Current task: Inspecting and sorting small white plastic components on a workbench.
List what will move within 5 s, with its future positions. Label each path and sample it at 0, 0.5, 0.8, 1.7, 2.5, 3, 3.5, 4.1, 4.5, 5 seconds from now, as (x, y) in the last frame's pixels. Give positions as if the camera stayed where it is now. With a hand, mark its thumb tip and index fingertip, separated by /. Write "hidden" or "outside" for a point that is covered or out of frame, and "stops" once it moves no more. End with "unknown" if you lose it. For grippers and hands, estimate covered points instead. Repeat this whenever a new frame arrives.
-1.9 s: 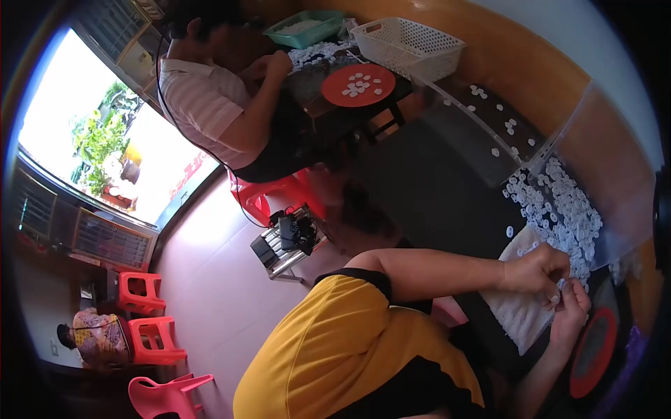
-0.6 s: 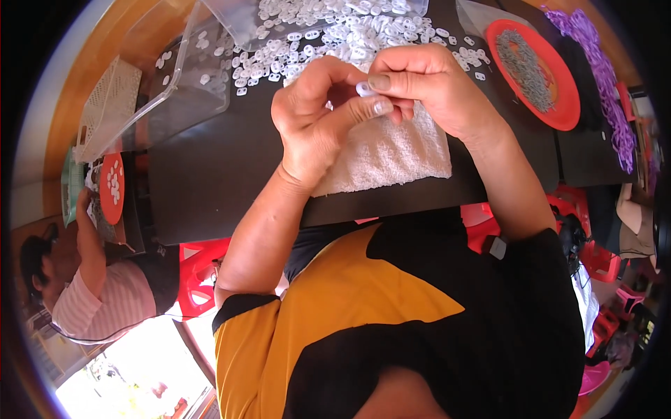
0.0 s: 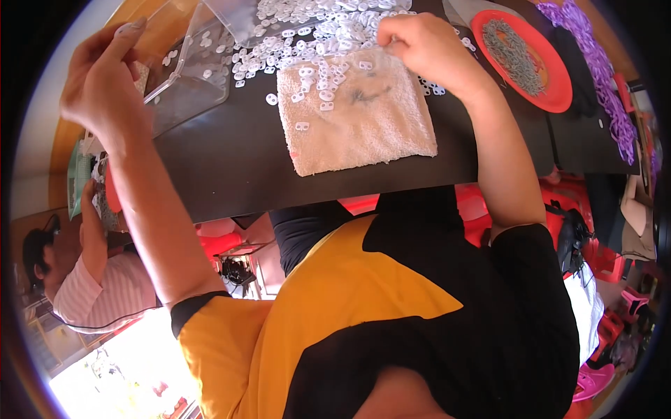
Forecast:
small white plastic cord lock: hidden hidden hidden (362, 51) (362, 61) (372, 54) (363, 49) (365, 43) (374, 25) (349, 47)
left hand: (135, 24)/(126, 26) (342, 85)/(338, 80) (369, 93)/(367, 85) (352, 66)/(354, 65) (354, 59)/(350, 53) (377, 100)/(377, 87) (351, 50)/(362, 58) (350, 41)/(355, 51) (369, 65)/(371, 57) (336, 48)/(338, 49)
right hand: (396, 42)/(390, 38) (392, 63)/(387, 62) (381, 57)/(382, 54) (375, 51)/(369, 48) (367, 57)/(366, 56) (380, 52)/(377, 50) (373, 49)/(368, 45) (375, 34)/(373, 31) (376, 24)/(379, 24) (358, 45)/(357, 43)

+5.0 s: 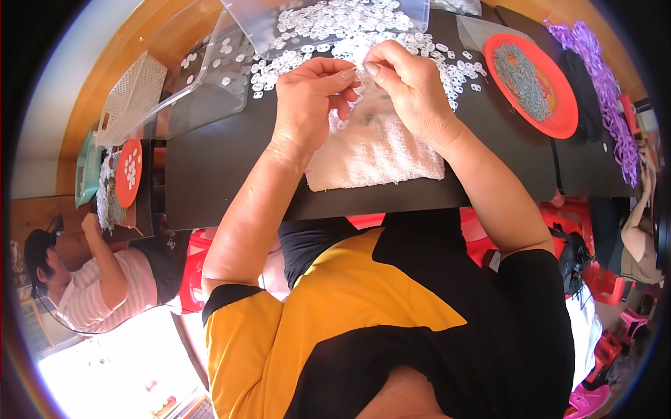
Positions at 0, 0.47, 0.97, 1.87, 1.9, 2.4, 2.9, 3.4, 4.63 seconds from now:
small white plastic cord lock: (363, 69) (362, 74) (357, 83) (357, 80) (357, 81) (354, 81) (357, 85) (357, 93) (357, 94)
left hand: (350, 69)/(352, 69) (345, 79)/(345, 76) (351, 85)/(352, 81) (352, 85)/(354, 87) (353, 85)/(353, 88) (349, 84)/(350, 90) (353, 87)/(352, 91) (353, 94)/(349, 97) (353, 93)/(351, 96)
right hand: (371, 68)/(371, 65) (371, 73)/(371, 69) (372, 86)/(368, 81) (375, 82)/(367, 76) (375, 83)/(367, 77) (372, 83)/(363, 76) (375, 89)/(369, 84) (374, 97)/(368, 93) (370, 102)/(370, 99)

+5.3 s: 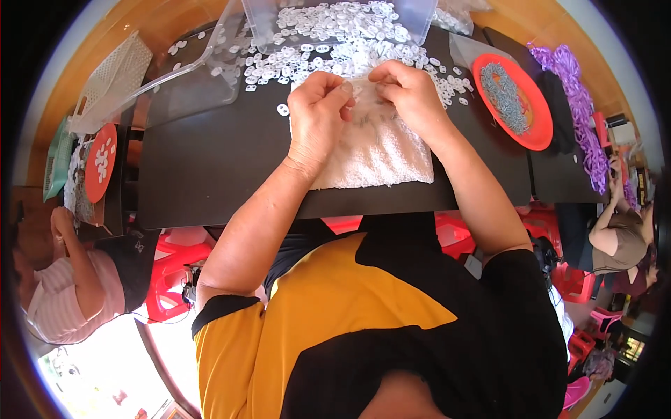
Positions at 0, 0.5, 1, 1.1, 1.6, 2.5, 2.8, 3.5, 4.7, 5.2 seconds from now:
small white plastic cord lock: (348, 85) (326, 67) (339, 75) (342, 76) (352, 82) (354, 86) (354, 86) (353, 86) (367, 100) (369, 100)
white two-hole plastic insert: hidden hidden hidden hidden hidden (401, 101) (403, 107) (368, 78) (369, 93) (370, 94)
left hand: (348, 85)/(347, 90) (326, 71)/(326, 72) (338, 79)/(341, 81) (342, 80)/(344, 83) (351, 86)/(351, 87) (353, 88)/(354, 91) (352, 89)/(354, 91) (353, 89)/(353, 92) (377, 108)/(371, 85) (380, 114)/(373, 87)
right hand: (381, 86)/(373, 77) (364, 66)/(360, 55) (392, 75)/(385, 68) (399, 88)/(391, 79) (410, 89)/(402, 85) (416, 97)/(409, 94) (409, 104)/(408, 98) (374, 77)/(371, 83) (380, 88)/(373, 102) (379, 88)/(372, 103)

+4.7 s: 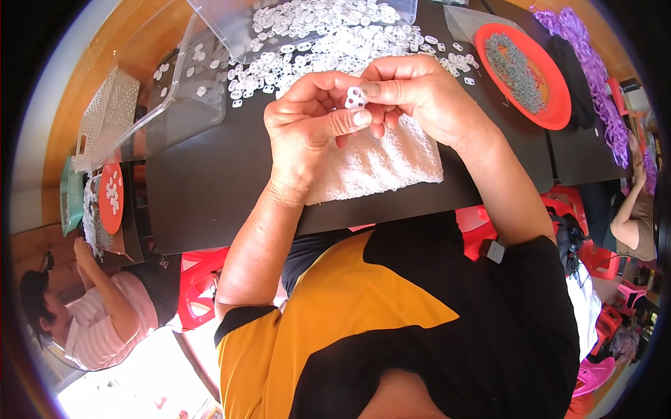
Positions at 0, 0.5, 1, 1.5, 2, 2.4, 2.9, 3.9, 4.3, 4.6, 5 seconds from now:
small white plastic cord lock: (354, 102) (355, 102) (355, 104) (357, 107) (353, 109) (352, 116) (175, 56) hidden hidden hidden hidden
small white plastic cord lock: hidden hidden hidden hidden hidden hidden hidden (387, 65) (383, 67) (358, 94) (387, 58)
left hand: (367, 109)/(356, 83) (370, 117)/(357, 87) (362, 116)/(355, 86) (371, 121)/(359, 88) (372, 122)/(357, 101) (375, 125)/(355, 108) (191, 48)/(175, 43) (361, 138)/(356, 132) (358, 127)/(352, 128) (350, 88)/(353, 101) (371, 73)/(369, 79)
right hand: (366, 86)/(362, 103) (363, 87)/(361, 105) (362, 100)/(369, 109) (366, 93)/(367, 107) (362, 99)/(364, 118) (361, 106)/(366, 124) (392, 64)/(390, 63) (395, 60)/(394, 57) (389, 64)/(388, 61) (371, 96)/(355, 86) (394, 54)/(391, 52)

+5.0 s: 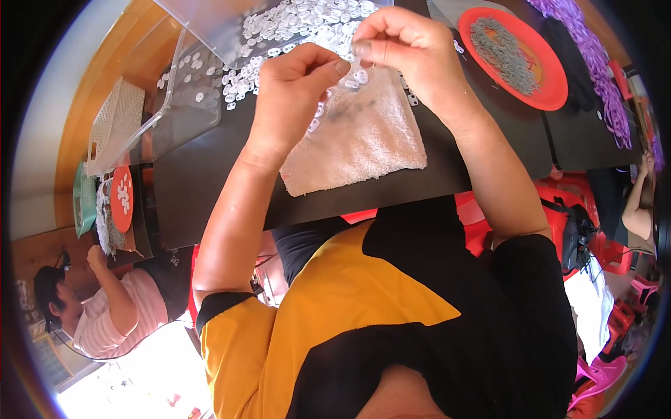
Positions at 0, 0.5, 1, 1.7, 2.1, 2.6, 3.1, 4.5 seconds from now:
small white plastic cord lock: (353, 51) (364, 39) (336, 74) (337, 70) (329, 72) (321, 76) (324, 81) (261, 58)
left hand: (342, 68)/(343, 73) (345, 79)/(343, 76) (343, 88)/(329, 55) (334, 76)/(334, 78) (323, 77)/(324, 73) (323, 77)/(323, 69) (325, 86)/(323, 76) (253, 64)/(258, 63)
right hand: (360, 46)/(357, 44) (365, 37)/(363, 38) (348, 70)/(341, 63) (347, 68)/(344, 61) (338, 72)/(339, 67) (336, 75)/(335, 73) (335, 81)/(336, 79) (329, 47)/(325, 44)

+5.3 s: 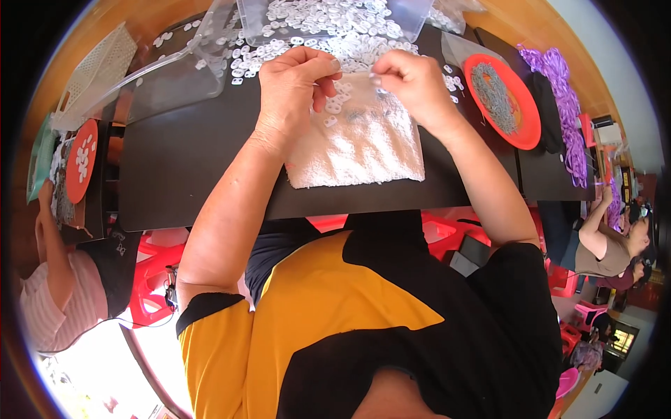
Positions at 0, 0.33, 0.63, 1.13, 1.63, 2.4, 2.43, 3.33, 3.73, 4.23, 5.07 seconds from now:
small white plastic cord lock: (338, 60) (335, 63) (338, 66) (344, 71) (345, 73) (352, 79) (352, 79) (354, 81) (361, 92) (288, 30) hidden
white two-hole plastic insert: hidden (382, 89) (373, 95) (364, 64) (357, 67) (359, 73) (359, 73) (357, 77) hidden hidden hidden
left hand: (332, 63)/(331, 66) (331, 64)/(331, 66) (336, 69)/(334, 70) (341, 73)/(338, 73) (343, 73)/(339, 74) (358, 86)/(356, 71) (357, 86)/(355, 71) (365, 92)/(356, 73) (373, 101)/(360, 86) (290, 32)/(279, 20) (369, 85)/(363, 84)
right hand: (375, 81)/(375, 77) (397, 68)/(392, 67) (379, 88)/(379, 85) (369, 66)/(370, 67) (363, 68)/(364, 68) (367, 76)/(362, 82) (366, 77)/(360, 84) (365, 77)/(362, 95) (373, 86)/(370, 101) (386, 70)/(382, 72) (381, 86)/(380, 79)

